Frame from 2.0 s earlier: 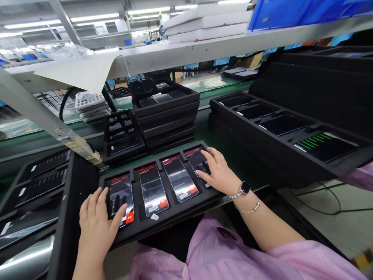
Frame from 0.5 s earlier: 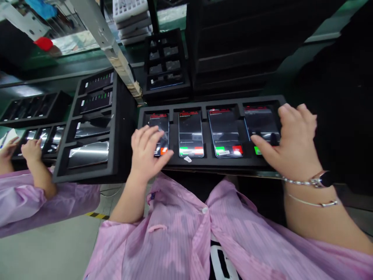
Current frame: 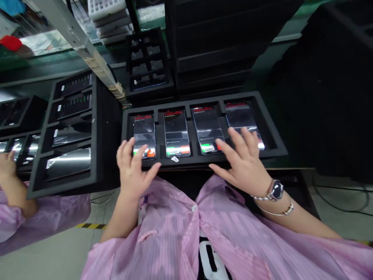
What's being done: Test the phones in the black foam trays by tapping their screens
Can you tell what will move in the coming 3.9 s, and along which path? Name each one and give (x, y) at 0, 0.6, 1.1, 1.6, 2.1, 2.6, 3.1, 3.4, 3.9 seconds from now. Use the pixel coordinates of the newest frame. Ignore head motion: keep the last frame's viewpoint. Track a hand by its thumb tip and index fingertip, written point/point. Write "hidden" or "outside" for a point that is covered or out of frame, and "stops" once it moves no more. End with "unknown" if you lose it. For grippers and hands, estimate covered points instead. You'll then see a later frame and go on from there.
left hand: (159, 162)/(148, 146) (142, 164)/(129, 149) (162, 166)/(155, 148) (180, 157)/(170, 139) (177, 151)/(168, 137) (176, 149)/(170, 135) (143, 152)/(130, 135) (143, 153)/(133, 139) (142, 152)/(133, 138)
right hand: (212, 163)/(219, 140) (233, 161)/(270, 137) (226, 161)/(232, 142) (217, 150)/(221, 138) (203, 159)/(206, 139) (200, 156)/(201, 138) (243, 150)/(252, 131) (234, 155)/(262, 124) (236, 148)/(256, 124)

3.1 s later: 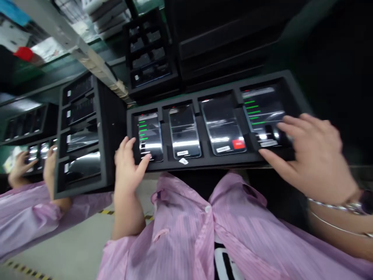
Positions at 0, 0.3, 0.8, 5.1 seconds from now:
left hand: (148, 155)/(133, 138) (148, 156)/(137, 141) (147, 154)/(137, 140) (172, 123)/(165, 102)
right hand: (262, 149)/(274, 124) (251, 154)/(291, 117) (254, 147)/(281, 116) unknown

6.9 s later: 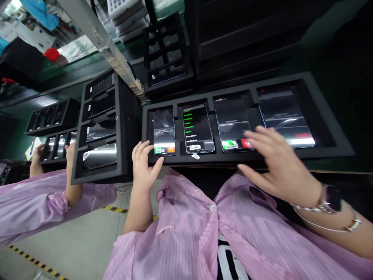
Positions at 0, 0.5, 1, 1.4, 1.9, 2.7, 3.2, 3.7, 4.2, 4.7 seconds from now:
left hand: (160, 157)/(152, 146) (160, 156)/(153, 145) (194, 151)/(188, 135) (194, 148)/(188, 135) (160, 150)/(153, 139) (167, 100)/(165, 95) (180, 83)/(178, 85) (185, 76)/(187, 74) (166, 159)/(163, 144) (153, 150)/(146, 138)
right hand: (240, 165)/(246, 138) (272, 158)/(277, 135) (238, 157)/(241, 138) (228, 154)/(231, 136) (293, 150)/(296, 129) (300, 65)/(294, 63) (248, 56)/(255, 76) (248, 52)/(239, 70) (302, 149)/(299, 138) (256, 158)/(258, 139)

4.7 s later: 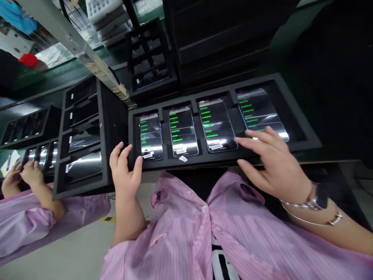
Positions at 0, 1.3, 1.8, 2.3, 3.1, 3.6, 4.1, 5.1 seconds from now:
left hand: (141, 158)/(133, 146) (143, 170)/(124, 153) (138, 169)/(116, 148) (159, 171)/(145, 154) (185, 168)/(174, 146) (186, 155)/(176, 138) (183, 154)/(174, 139) (153, 154)/(143, 139)

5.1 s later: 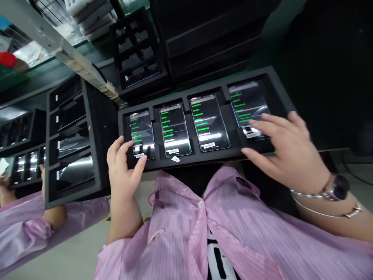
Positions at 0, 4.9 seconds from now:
left hand: (147, 156)/(135, 141) (147, 139)/(139, 123)
right hand: (242, 150)/(247, 126) outside

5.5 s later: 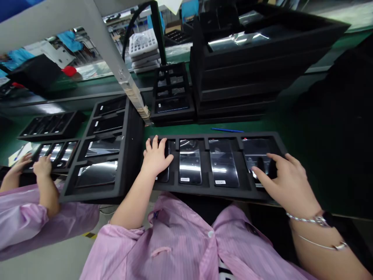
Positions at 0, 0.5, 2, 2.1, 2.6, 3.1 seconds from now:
left hand: (170, 155)/(165, 139) (202, 158)/(199, 137) (186, 189)/(186, 174) (187, 189)/(186, 175) (189, 171)/(186, 157) (190, 172)/(184, 153)
right hand: (254, 167)/(263, 153) (219, 174)/(226, 156) (237, 187)/(234, 173) (237, 187)/(234, 173) (231, 170)/(232, 160) (230, 181)/(231, 158)

